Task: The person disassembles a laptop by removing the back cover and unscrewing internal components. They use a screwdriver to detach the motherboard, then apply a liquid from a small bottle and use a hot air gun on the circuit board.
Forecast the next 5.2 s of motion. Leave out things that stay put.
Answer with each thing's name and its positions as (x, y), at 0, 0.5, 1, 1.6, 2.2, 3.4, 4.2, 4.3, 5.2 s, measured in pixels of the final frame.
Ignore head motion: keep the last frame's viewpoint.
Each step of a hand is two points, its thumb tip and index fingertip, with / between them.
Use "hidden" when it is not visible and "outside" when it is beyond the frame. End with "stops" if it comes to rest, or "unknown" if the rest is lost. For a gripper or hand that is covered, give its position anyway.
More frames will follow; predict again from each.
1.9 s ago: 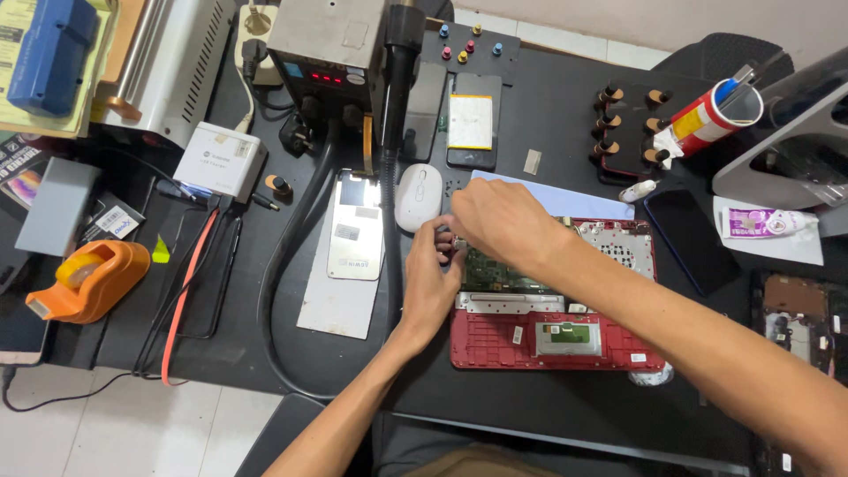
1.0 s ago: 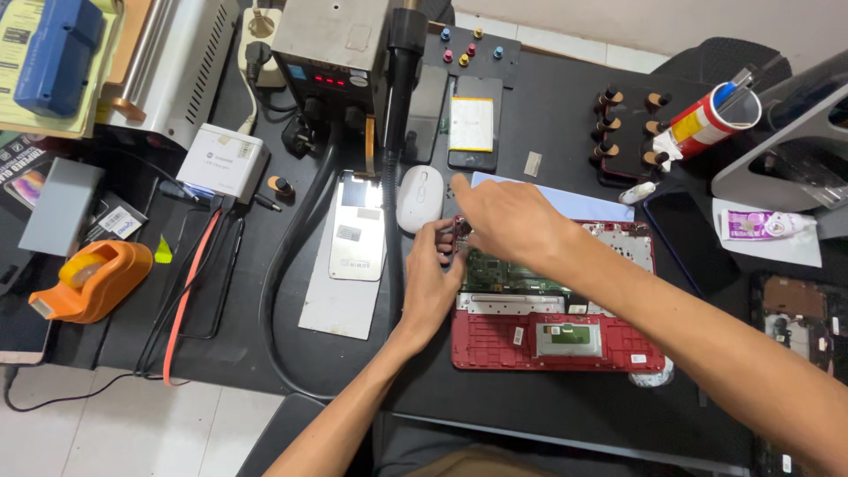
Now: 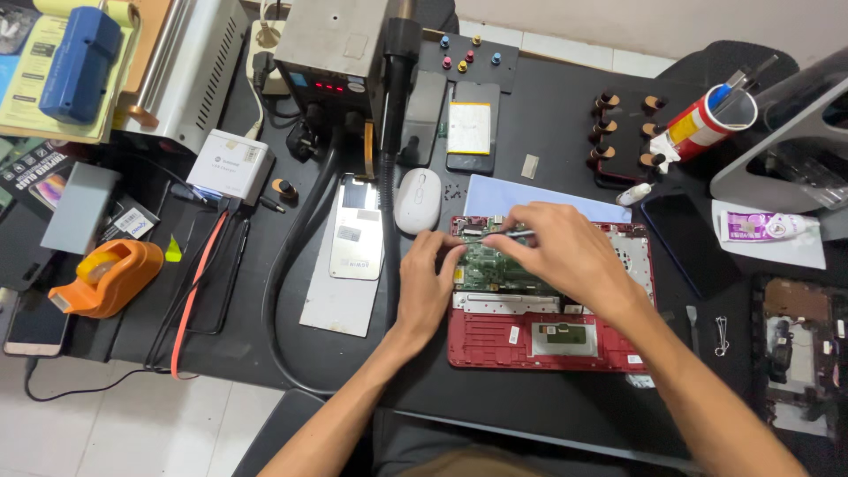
red laptop chassis: (551, 295) (551, 295) (568, 310) (555, 305) (555, 305) (555, 305) (560, 296) (561, 302) (686, 359)
green motherboard: (501, 262) (501, 262) (501, 262) (499, 261) (510, 260) (498, 274) (475, 388) (479, 383) (525, 356)
small screwdriver: (514, 235) (682, 308) (688, 332) (677, 336) stops
left hand: (460, 249)/(455, 246) (453, 206)/(460, 197) (479, 231)/(485, 208) (460, 284)/(461, 256) (467, 285)/(470, 257) (454, 294)/(454, 267) (467, 337)/(477, 324) (466, 338)/(474, 316) (593, 305)/(591, 291)
right hand: (490, 246)/(508, 233) (671, 305)/(678, 296) (687, 336)/(706, 345) (590, 311)/(590, 295) (581, 293)/(589, 279) (592, 309)/(599, 291) (654, 348)/(675, 323) (653, 346)/(671, 321) (795, 465)/(776, 428)

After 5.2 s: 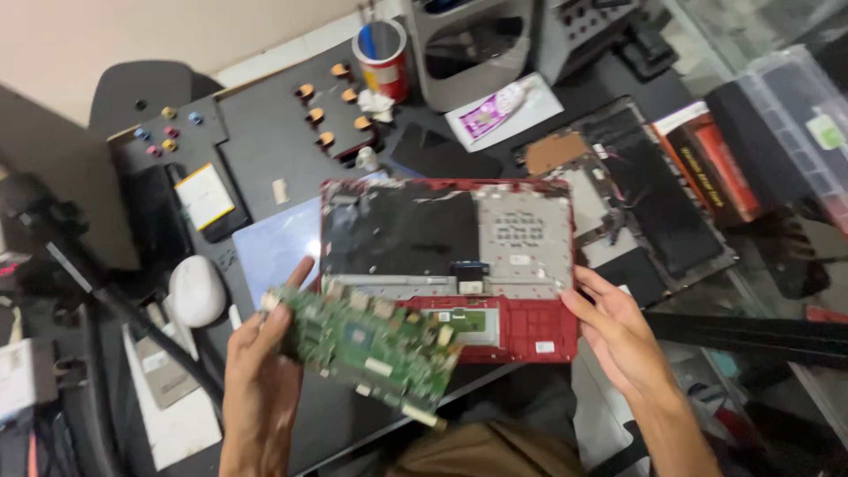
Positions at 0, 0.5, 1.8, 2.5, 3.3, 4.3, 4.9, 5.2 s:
red laptop chassis: (448, 270) (616, 235) (623, 214) stops
green motherboard: (364, 347) (578, 191) (534, 187) (317, 300) (311, 296) stops
small white dropper bottle: (367, 159) (367, 159) (367, 159) (367, 159) (367, 159) (388, 227) (375, 243) (372, 248)
left hand: (277, 309)/(310, 283) (549, 134)/(555, 145) (476, 167)/(489, 168) (268, 318)/(271, 309) (282, 323)/(244, 297) (322, 308)/(277, 274) (330, 308)/(279, 268) (329, 307)/(280, 268)
right hand: (569, 294)/(555, 270) (673, 331)/(672, 320) (557, 286)/(613, 218) (344, 337)/(317, 248) (337, 241)/(340, 202) (367, 245)/(364, 227) (350, 258)/(348, 244) (343, 260)/(344, 248)

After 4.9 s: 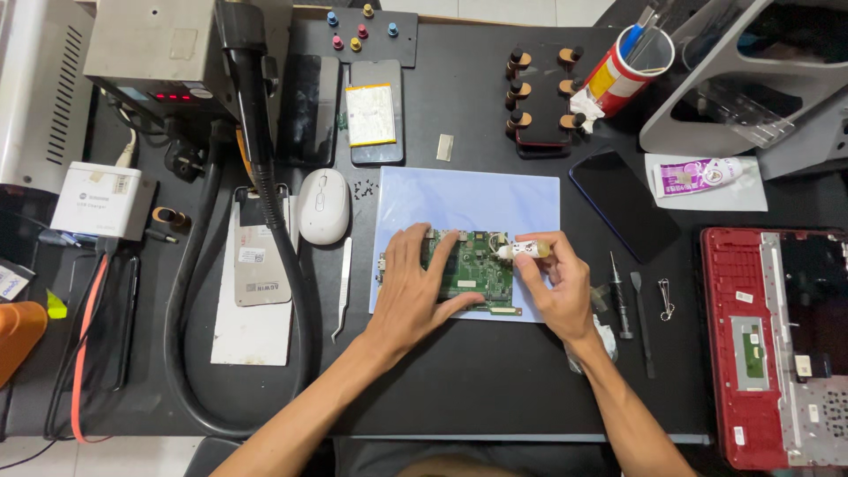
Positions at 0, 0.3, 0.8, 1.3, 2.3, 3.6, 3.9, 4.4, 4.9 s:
small white dropper bottle: (526, 249) (523, 252) (519, 253) (517, 255) (516, 254) (510, 259) (509, 259) (505, 261) (572, 226)
right hand: (519, 259)/(520, 243) (513, 257)/(517, 245) (510, 259)/(515, 248) (510, 259)/(513, 250) (509, 260)/(513, 251) (504, 264)/(509, 253) (502, 266)/(507, 253) (497, 270)/(502, 254) (561, 238)/(581, 215)

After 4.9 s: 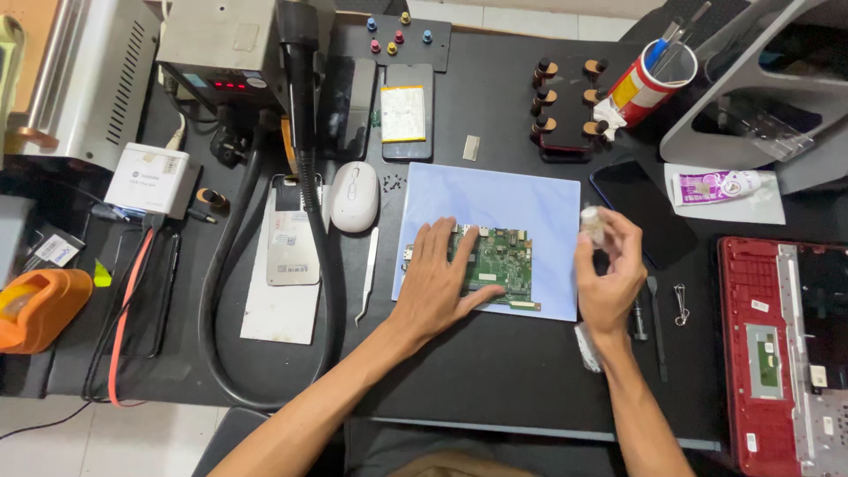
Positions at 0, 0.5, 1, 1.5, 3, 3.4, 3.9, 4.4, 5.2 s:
small white dropper bottle: (592, 225) (612, 227) stops
black hot air gun with hose: (298, 64) (298, 64) (298, 64) (306, 63) (453, 199) (461, 237) (342, 154) (413, 139) (334, 124)
left hand: (499, 290)/(471, 229) (490, 282)/(465, 229) (403, 257)/(396, 235) (333, 275)/(322, 292) (414, 296)/(365, 210) (422, 281)/(428, 233) (199, 179)/(238, 155) (337, 168)/(342, 122) (213, 158)/(254, 107)
right hand: (582, 237)/(602, 215) (604, 228)/(621, 219) (500, 184)/(506, 198) (305, 134)/(313, 127) (451, 221)/(422, 208) (461, 268)/(436, 242) (401, 354)/(393, 337) (642, 323)/(640, 311) (382, 309)/(368, 295)

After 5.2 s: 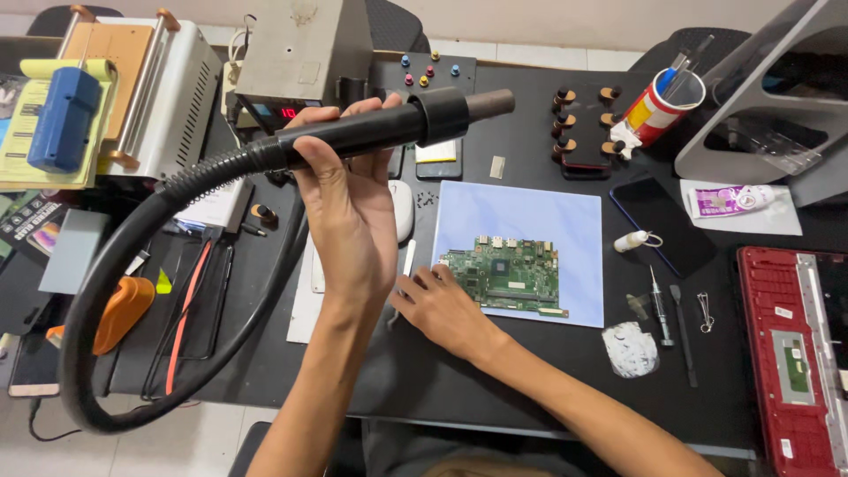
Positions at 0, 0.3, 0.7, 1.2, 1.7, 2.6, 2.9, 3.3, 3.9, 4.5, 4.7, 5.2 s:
black hot air gun with hose: (391, 127) (394, 139) (489, 222) (536, 217) (551, 206) (555, 209) (551, 199) (562, 212) (548, 197) (546, 205) (545, 200) (552, 208)
curved metal tweezers: (405, 272) (406, 318) (566, 264) (612, 252) (618, 257) (617, 282) stops
left hand: (299, 150)/(329, 112) (299, 142)/(341, 123) (428, 180)/(455, 173) (546, 209)/(552, 194) (570, 224)/(573, 205) (574, 230)/(575, 211) (570, 218)/(567, 214) (579, 232)/(578, 232) (567, 215)/(562, 217) (563, 222)/(560, 220) (565, 220)/(559, 219) (573, 227)/(570, 226)
right hand: (411, 310)/(398, 296) (412, 336)/(400, 327) (585, 247)/(563, 240) (612, 259)/(599, 247) (617, 280)/(623, 253) (610, 289)/(608, 275) (614, 287)/(613, 275) stops

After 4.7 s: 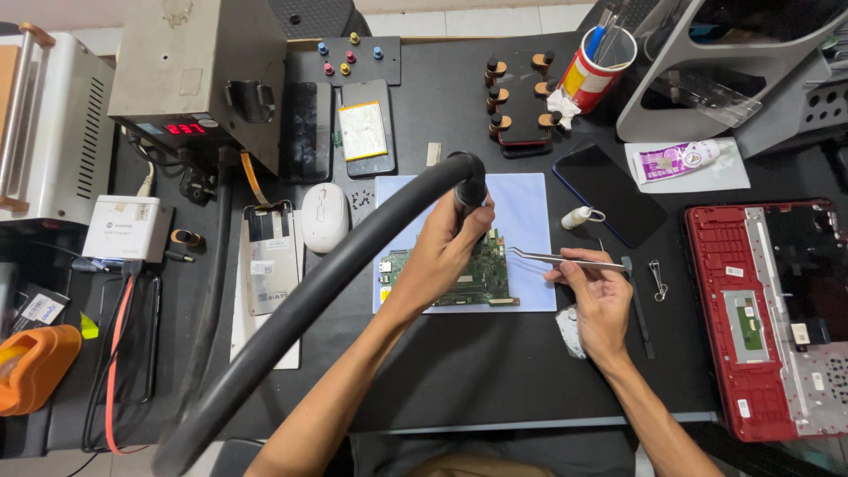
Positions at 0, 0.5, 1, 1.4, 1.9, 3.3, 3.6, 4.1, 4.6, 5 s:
black hot air gun with hose: (470, 191) (478, 199) (467, 189) (473, 199) (471, 191) (479, 197) (483, 195) (488, 204) (472, 198) (459, 185)
left hand: (492, 211)/(490, 209) (500, 218)/(501, 215) (488, 206)/(490, 207) (497, 217)/(498, 212) (492, 211)/(490, 213) (497, 218)/(495, 221) (499, 217)/(493, 226) (509, 226)/(510, 227) (496, 214)/(498, 211) (479, 198)/(480, 201)

